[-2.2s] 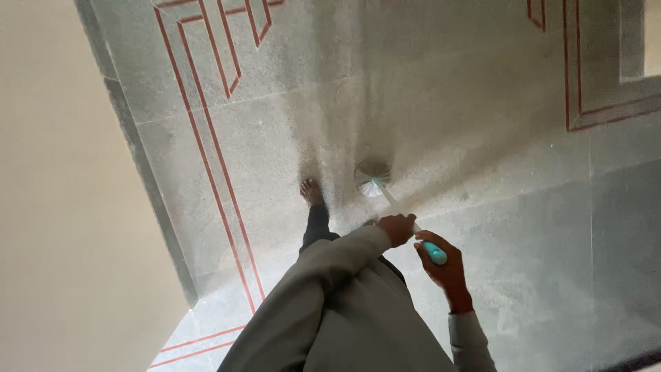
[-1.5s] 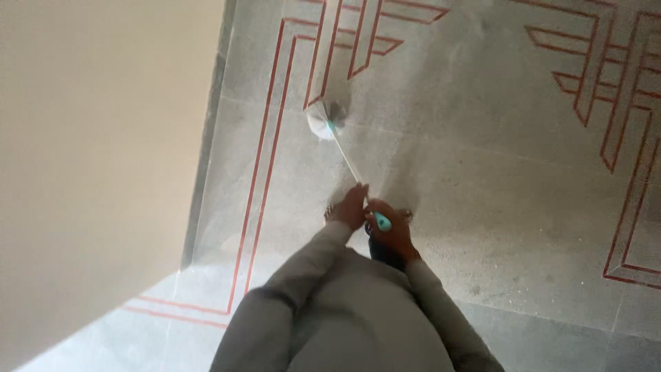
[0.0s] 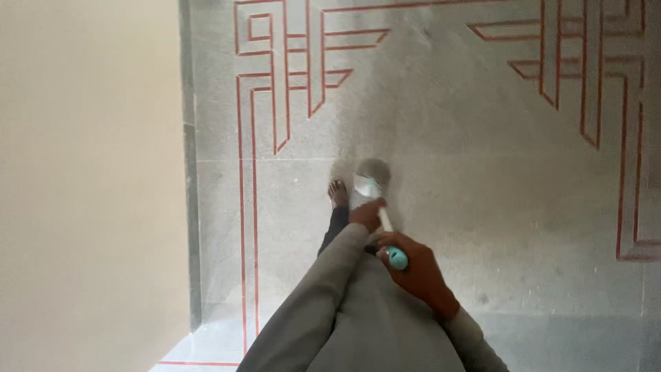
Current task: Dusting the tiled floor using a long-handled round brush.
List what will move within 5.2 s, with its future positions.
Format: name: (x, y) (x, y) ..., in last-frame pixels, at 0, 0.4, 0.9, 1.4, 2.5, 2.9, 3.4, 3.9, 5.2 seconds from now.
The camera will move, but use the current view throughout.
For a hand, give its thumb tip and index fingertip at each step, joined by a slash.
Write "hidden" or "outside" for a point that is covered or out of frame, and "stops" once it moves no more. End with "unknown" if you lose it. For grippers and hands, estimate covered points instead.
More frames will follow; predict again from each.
long-handled round brush with teal grip: (382, 214) (298, 151) (401, 197) (429, 231) (375, 88) (471, 124) (458, 70) (368, 6) outside
left hand: (373, 220)/(384, 204) (324, 171)/(314, 156) (414, 225)/(410, 214) (397, 220)/(403, 200) (393, 122)/(392, 111) (473, 161)/(474, 153) (455, 115)/(463, 101) (374, 58)/(375, 45) (424, 45)/(439, 26)
right hand: (381, 253)/(381, 238) (326, 185)/(326, 172) (401, 213)/(409, 203) (430, 231)/(436, 226) (396, 96)/(394, 85) (490, 125)/(491, 114) (474, 46)/(477, 36) (391, 9)/outside outside

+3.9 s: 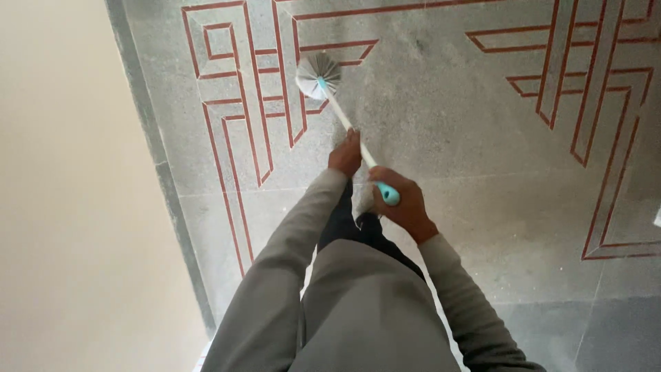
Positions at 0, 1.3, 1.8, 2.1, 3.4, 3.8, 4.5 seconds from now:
long-handled round brush with teal grip: (347, 124) (426, 129) (473, 159) (526, 237) (554, 133) (556, 161) (553, 63)
left hand: (357, 150)/(356, 132) (411, 166)/(427, 145) (446, 187)/(458, 167) (482, 256)/(493, 244) (504, 174)/(512, 165) (499, 189)/(509, 187) (498, 102)/(510, 91)
right hand: (374, 190)/(375, 174) (439, 194)/(443, 186) (506, 226)/(512, 218) (555, 296)/(564, 290) (606, 178)/(619, 167) (599, 177)/(612, 168) (614, 110)/(617, 98)

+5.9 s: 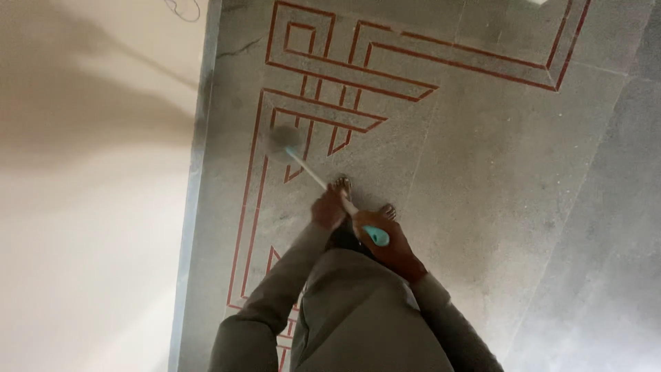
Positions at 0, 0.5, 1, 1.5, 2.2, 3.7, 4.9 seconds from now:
long-handled round brush with teal grip: (322, 185) (360, 187) (438, 213) (378, 170) (483, 203) (526, 144) (555, 63)
left hand: (350, 204)/(345, 199) (393, 212)/(389, 208) (453, 242)/(449, 236) (391, 197)/(393, 188) (467, 234)/(473, 220) (508, 176)/(508, 164) (550, 99)/(565, 76)
right hand: (358, 232)/(355, 220) (407, 231)/(405, 217) (461, 260)/(468, 248) (412, 220)/(413, 207) (528, 261)/(531, 246) (575, 196)/(579, 187) (575, 112)/(581, 102)

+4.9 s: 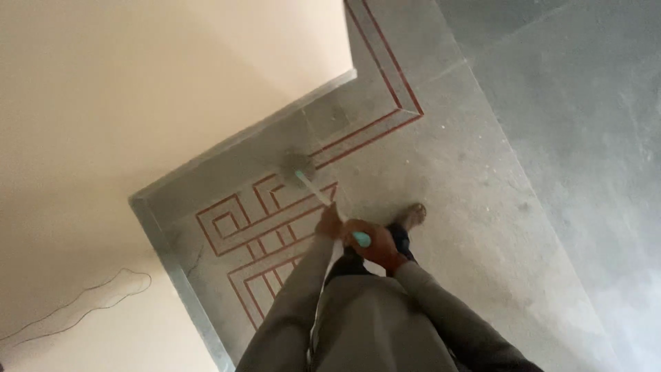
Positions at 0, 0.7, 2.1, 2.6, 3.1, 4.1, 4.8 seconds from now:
long-handled round brush with teal grip: (323, 199) (475, 216) (363, 123) (348, 117) (268, 129) (393, 58) (465, 37)
left hand: (355, 203)/(351, 181) (485, 249)/(484, 240) (392, 143)/(388, 136) (386, 142)/(382, 132) (295, 151)/(285, 138) (416, 93)/(415, 77) (468, 81)/(472, 69)
right hand: (350, 235)/(349, 224) (519, 270)/(526, 257) (388, 141)/(390, 126) (374, 136)/(373, 125) (284, 137)/(279, 127) (447, 51)/(448, 38) (508, 28)/(516, 11)

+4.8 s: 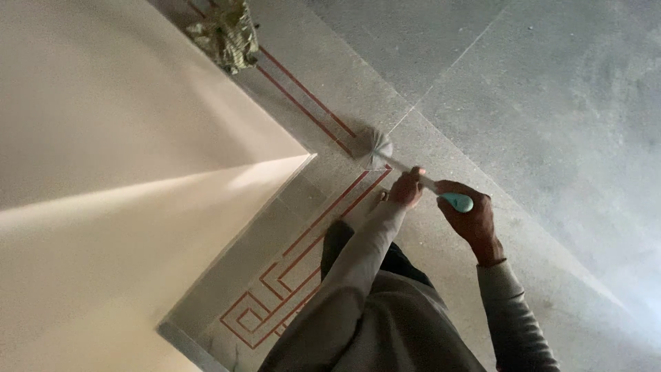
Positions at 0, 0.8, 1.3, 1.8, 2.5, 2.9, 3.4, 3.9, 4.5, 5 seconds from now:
long-handled round brush with teal grip: (405, 170) (414, 192) (385, 148) (372, 128) (373, 293) (370, 316) (431, 236) (468, 188) (426, 355) (442, 323)
left hand: (423, 182)/(423, 170) (430, 216)/(429, 215) (394, 171)/(393, 172) (378, 143)/(372, 148) (362, 305)/(372, 304) (343, 346)/(361, 356) (426, 262)/(434, 268) (442, 229)/(450, 231) outside/(396, 369) (414, 351)/(425, 344)
right hand: (439, 201)/(441, 184) (449, 210)/(455, 206) (391, 158)/(400, 149) (368, 167)/(376, 161) (361, 350)/(373, 352) (329, 296)/(343, 312) (399, 232)/(409, 232) (434, 199)/(443, 188) (393, 366)/(403, 353) (419, 311)/(422, 310)

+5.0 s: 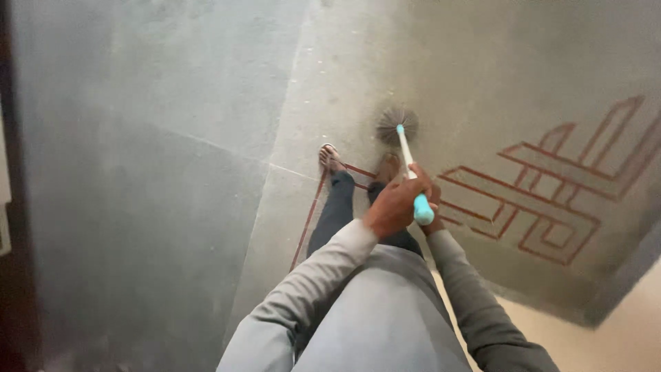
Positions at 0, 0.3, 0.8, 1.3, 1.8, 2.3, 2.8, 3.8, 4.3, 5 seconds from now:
long-handled round brush with teal grip: (408, 158) (323, 149) (278, 151) (449, 138) (462, 108) (327, 105) (267, 107) (354, 95) (515, 64) (293, 76)
left hand: (434, 207)/(425, 193) (354, 182)/(344, 173) (320, 177)/(317, 165) (462, 201)/(469, 184) (471, 147)/(479, 130) (337, 128)/(330, 119) (263, 127)/(252, 115) (383, 117)/(383, 112) (502, 100)/(506, 98) (320, 87)/(322, 98)
right hand: (409, 177)/(413, 163) (337, 168)/(334, 160) (300, 172)/(297, 159) (432, 163)/(446, 148) (442, 134)/(447, 125) (328, 130)/(329, 116) (290, 125)/(279, 115) (416, 130)/(420, 120) (519, 119)/(525, 103) (353, 70)/(345, 72)

